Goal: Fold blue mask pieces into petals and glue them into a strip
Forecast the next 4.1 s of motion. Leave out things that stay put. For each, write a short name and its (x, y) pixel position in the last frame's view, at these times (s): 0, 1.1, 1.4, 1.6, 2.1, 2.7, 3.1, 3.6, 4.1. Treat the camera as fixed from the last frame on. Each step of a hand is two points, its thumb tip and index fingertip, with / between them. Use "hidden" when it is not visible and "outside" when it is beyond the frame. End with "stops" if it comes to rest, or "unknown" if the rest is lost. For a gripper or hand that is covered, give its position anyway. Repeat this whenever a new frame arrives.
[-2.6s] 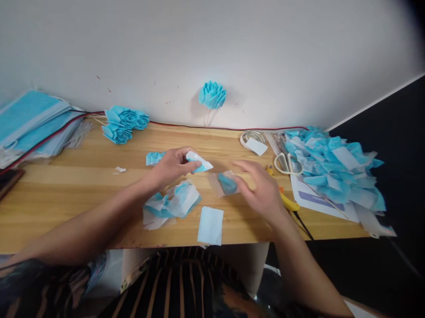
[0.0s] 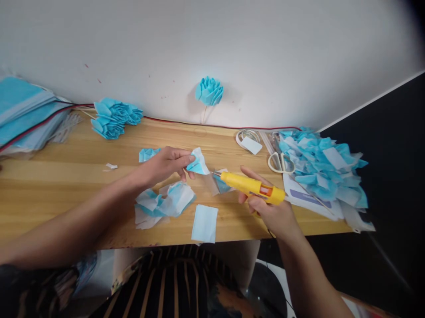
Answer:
yellow hot glue gun: (252, 186) (252, 190) (282, 190) (282, 197) stops
left hand: (201, 160)/(195, 173) (200, 156)/(196, 171) (202, 157)/(196, 171) (203, 159)/(197, 174) (205, 163)/(197, 176) (202, 166)/(195, 176) (204, 164)/(196, 174) (205, 173)/(208, 168) (201, 168)/(204, 153)
right hand: (241, 194)/(240, 167) (245, 192)/(253, 166) (283, 195)/(285, 173) (282, 191)/(276, 173) (213, 173)/(202, 174) (203, 172)/(202, 164) (201, 172)/(210, 136) (199, 172)/(206, 134) (204, 168)/(210, 132)

